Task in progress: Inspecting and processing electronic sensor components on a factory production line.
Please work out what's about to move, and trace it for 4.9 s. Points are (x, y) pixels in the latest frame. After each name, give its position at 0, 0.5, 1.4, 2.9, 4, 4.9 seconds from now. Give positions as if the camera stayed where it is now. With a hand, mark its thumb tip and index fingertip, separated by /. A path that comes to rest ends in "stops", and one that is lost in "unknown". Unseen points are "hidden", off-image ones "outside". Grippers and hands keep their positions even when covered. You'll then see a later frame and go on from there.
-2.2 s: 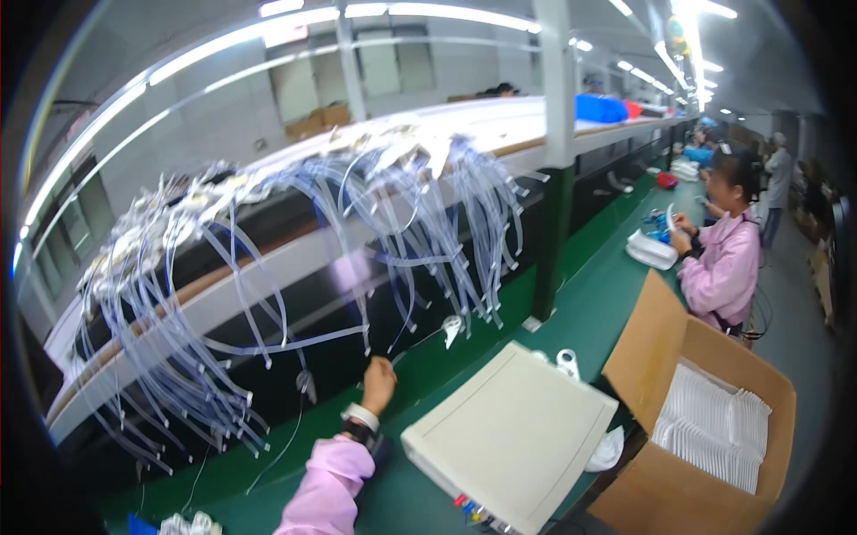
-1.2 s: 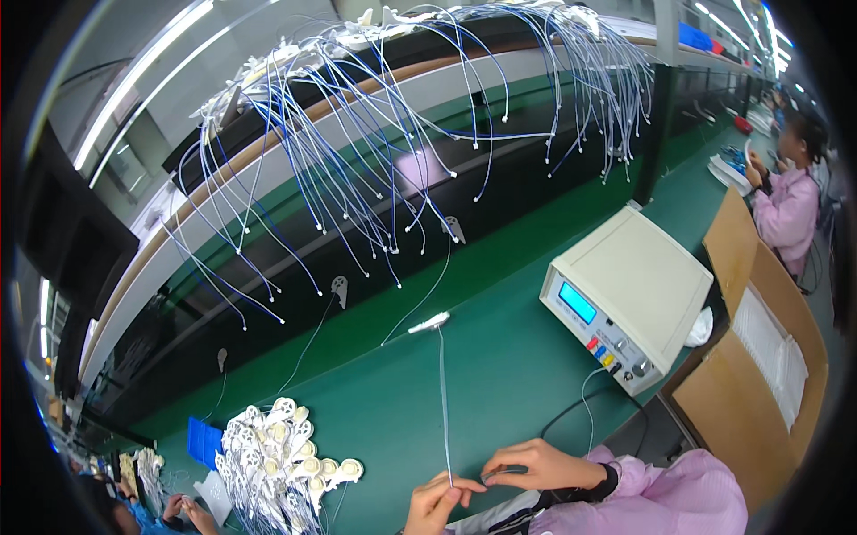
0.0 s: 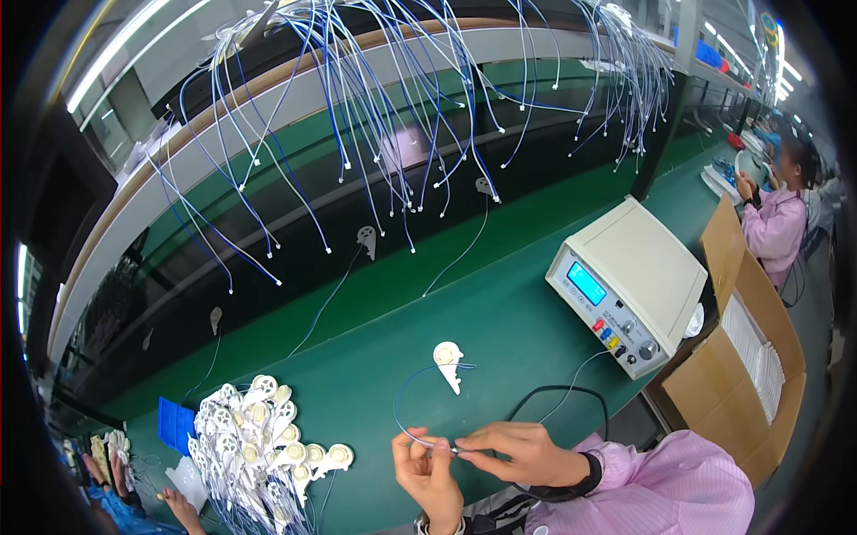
white sensor with blue-white wire: (449, 361) (436, 362) (487, 338) (393, 419) (443, 189) (443, 189)
white sensor with blue-white wire: (483, 187) (483, 187) (483, 187) (483, 187) hidden (464, 259)
white sensor with blue-white wire: (367, 239) (367, 239) (367, 239) (367, 239) hidden (432, 317)
test probe with black cable: (469, 451) (465, 448) (490, 439) (540, 431) hidden (554, 414)
left hand: (444, 440)/(421, 430) (437, 437)/(416, 434) (462, 425)/(449, 412) (337, 440)/(347, 434) (548, 231)/(537, 225) (362, 343)/(363, 369)
right hand: (468, 455)/(465, 444) (462, 454)/(463, 443) (486, 442)/(486, 430) (529, 435)/(525, 423) (552, 419)/(553, 407) (554, 419)/(550, 416)

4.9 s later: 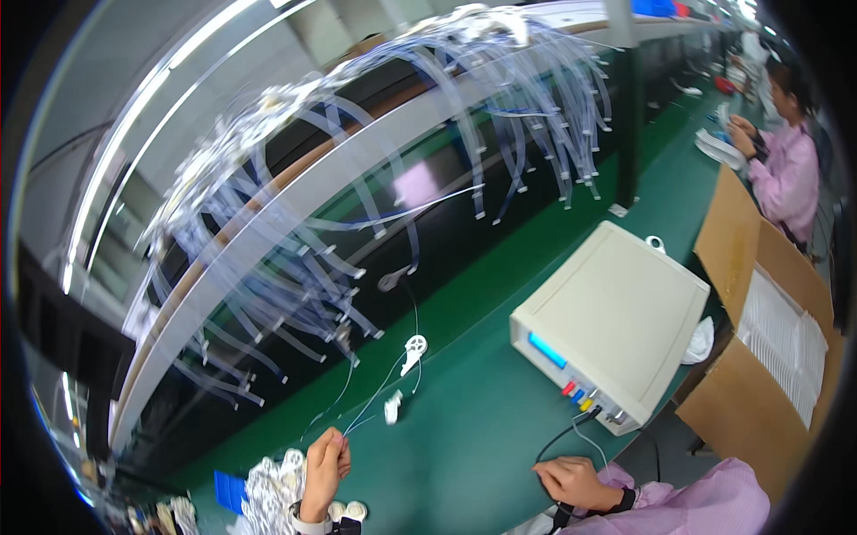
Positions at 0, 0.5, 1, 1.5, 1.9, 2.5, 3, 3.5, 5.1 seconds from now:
white sensor with blue-white wire: (414, 350) (328, 428) (315, 445) stops
white sensor with blue-white wire: (392, 407) (343, 495) (340, 496) (337, 498) stops
white sensor with blue-white wire: (343, 334) (343, 334) (343, 334) (343, 334) (372, 317) (356, 393) (345, 396) (356, 394) hidden
test probe with black cable: (542, 467) (546, 455) (549, 453) (545, 458) (540, 457) (463, 489) (476, 476) (475, 486) hidden
left hand: (339, 433)/(344, 452) (269, 517)/(278, 519) outside (347, 410)/(340, 404) (396, 437)/(398, 434) (440, 480)/(443, 482) (457, 473)/(463, 474) (463, 475)/(467, 470) unknown
right hand: (542, 472)/(538, 470) (550, 457)/(547, 456) (553, 456)/(550, 454) (546, 459)/(543, 458) (538, 469)/(532, 462) (459, 494)/(461, 485) (470, 482)/(474, 477) (468, 498)/(470, 490) outside

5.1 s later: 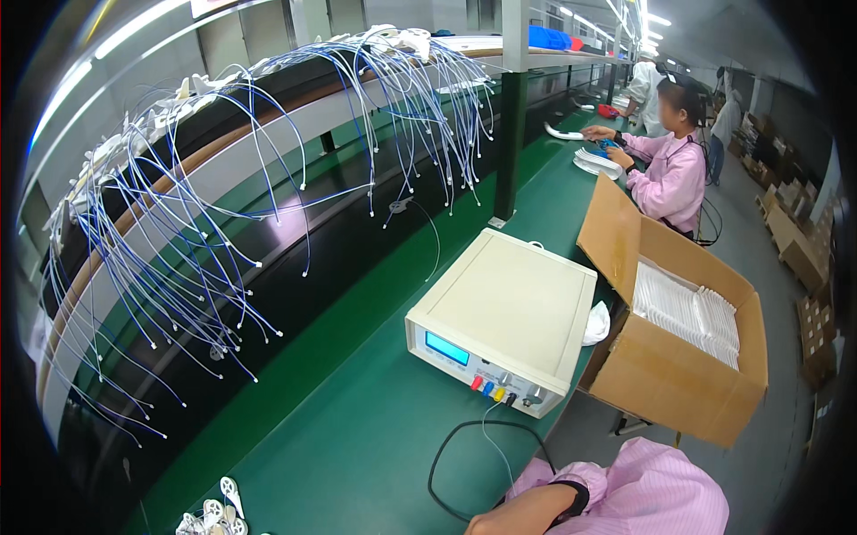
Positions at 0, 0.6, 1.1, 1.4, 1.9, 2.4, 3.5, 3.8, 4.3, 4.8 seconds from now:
white sensor with blue-white wire: hidden (274, 326) (315, 256) stops
white sensor with blue-white wire: (218, 348) (244, 348) (256, 348) (261, 348) outside (343, 513) (343, 513) (344, 514) (346, 516) (344, 522)
test probe with black cable: hidden (477, 454) (475, 459) (474, 461) (472, 465) (414, 488) (459, 452) (466, 448) (454, 448) (446, 509)
right hand: outside (476, 467)/(469, 458) (488, 465)/(481, 460) (491, 469)/(485, 464) (470, 471)/(467, 462) (411, 499)/(407, 492) (457, 458)/(454, 451) (461, 453)/(457, 448) (448, 458)/(441, 450) (443, 518)/(431, 512)

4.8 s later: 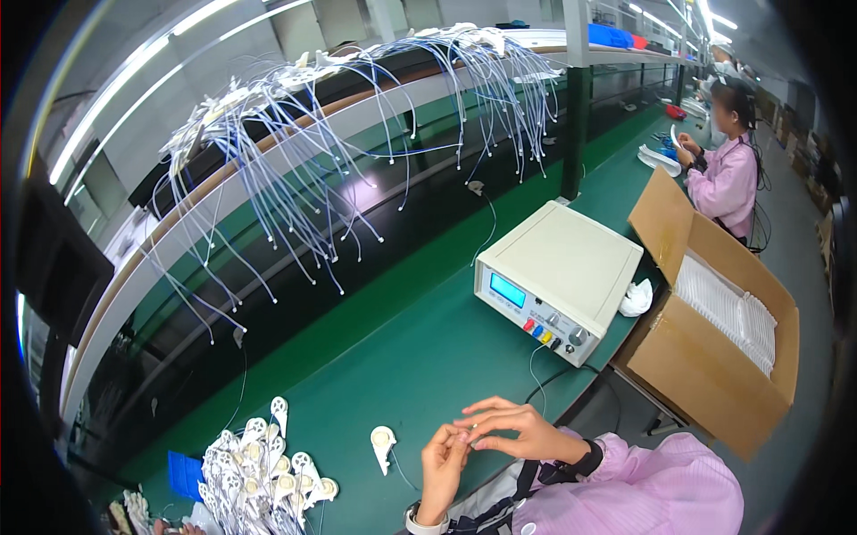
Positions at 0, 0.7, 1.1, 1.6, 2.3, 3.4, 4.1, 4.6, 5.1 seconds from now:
white sensor with blue-white wire: (383, 444) (378, 443) (371, 433) (360, 421) hidden hidden (375, 207) stops
white sensor with blue-white wire: (238, 336) (238, 336) (238, 336) (238, 336) (238, 336) (238, 336) (238, 336) (339, 251) (326, 266)
test probe with black cable: (482, 431) (475, 437) (457, 433) (464, 440) (455, 441) (464, 442) (517, 404) (515, 405) (447, 406)
left hand: (462, 434)/(470, 437) (455, 445)/(459, 446) (444, 445)/(444, 446) (371, 466)/(371, 469) (334, 502)/(340, 487) (397, 470)/(396, 466) (368, 338)/(359, 322) (330, 366)/(330, 366) (398, 414)/(397, 410)
right hand: (477, 441)/(468, 431) (474, 446)/(471, 434) (457, 442)/(451, 434) (457, 453)/(455, 441) (450, 448)/(449, 439) (458, 447)/(456, 440) (512, 408)/(500, 391) (507, 410)/(498, 397) (445, 414)/(439, 401)

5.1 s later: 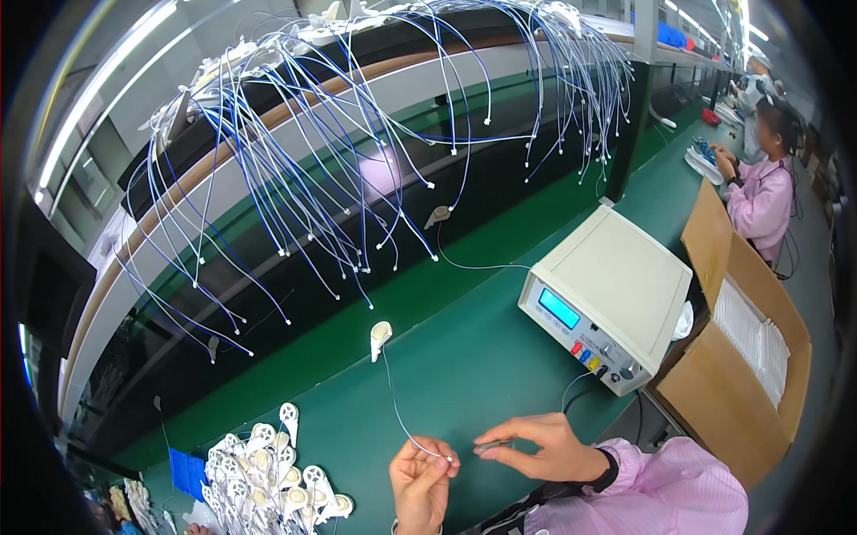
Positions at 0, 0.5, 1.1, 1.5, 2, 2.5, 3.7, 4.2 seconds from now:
white sensor with blue-white wire: (380, 337) (383, 335) (425, 352) (454, 403) hidden hidden (388, 201) (388, 201)
white sensor with blue-white wire: (213, 346) (213, 346) (213, 346) (213, 346) (213, 346) (213, 346) (213, 346) (422, 391)
test probe with black cable: (490, 445) (461, 457) (531, 513) hidden hidden hidden hidden (503, 461)
left hand: (435, 454)/(434, 448) (442, 456)/(435, 457) (405, 422)/(444, 417) (439, 418)/(459, 413) outside outside (345, 305)/(341, 298) (443, 450)/(445, 450)
right hand: (487, 454)/(481, 440) (455, 466)/(459, 452) (529, 527)/(519, 516) outside outside outside (549, 429)/(540, 420) (501, 473)/(493, 467)

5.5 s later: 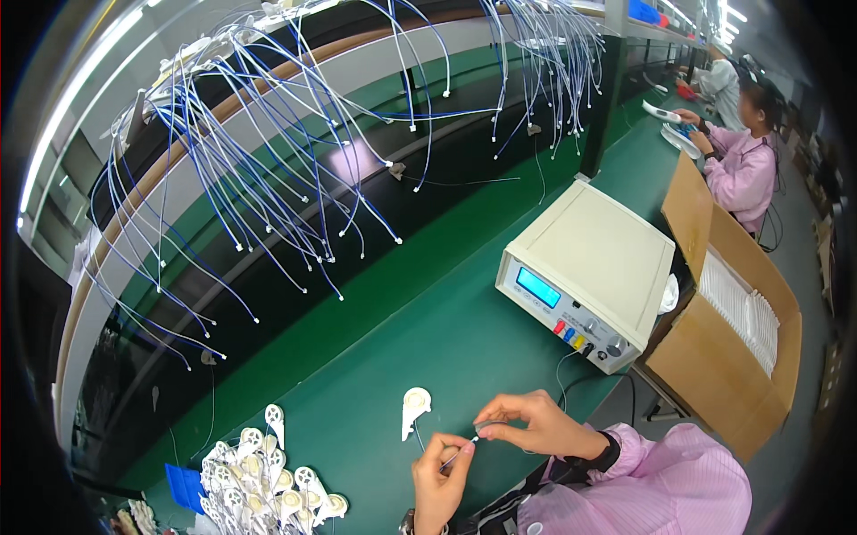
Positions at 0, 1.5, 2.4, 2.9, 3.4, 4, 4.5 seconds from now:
white sensor with blue-white wire: (414, 407) hidden (407, 352) (322, 287) stops
test probe with black cable: (487, 427) (486, 481) (490, 465) (564, 433) hidden hidden hidden
left hand: (466, 447)/(465, 445) outside (395, 387)/(401, 402) (421, 368)/(401, 347) (493, 441)/(484, 411) unknown
right hand: (484, 432)/(476, 421) (490, 492)/(482, 489) (487, 469)/(478, 463) (571, 432)/(559, 432) (679, 461)/(681, 432) (499, 439)/(486, 409) (503, 437)/(489, 407)

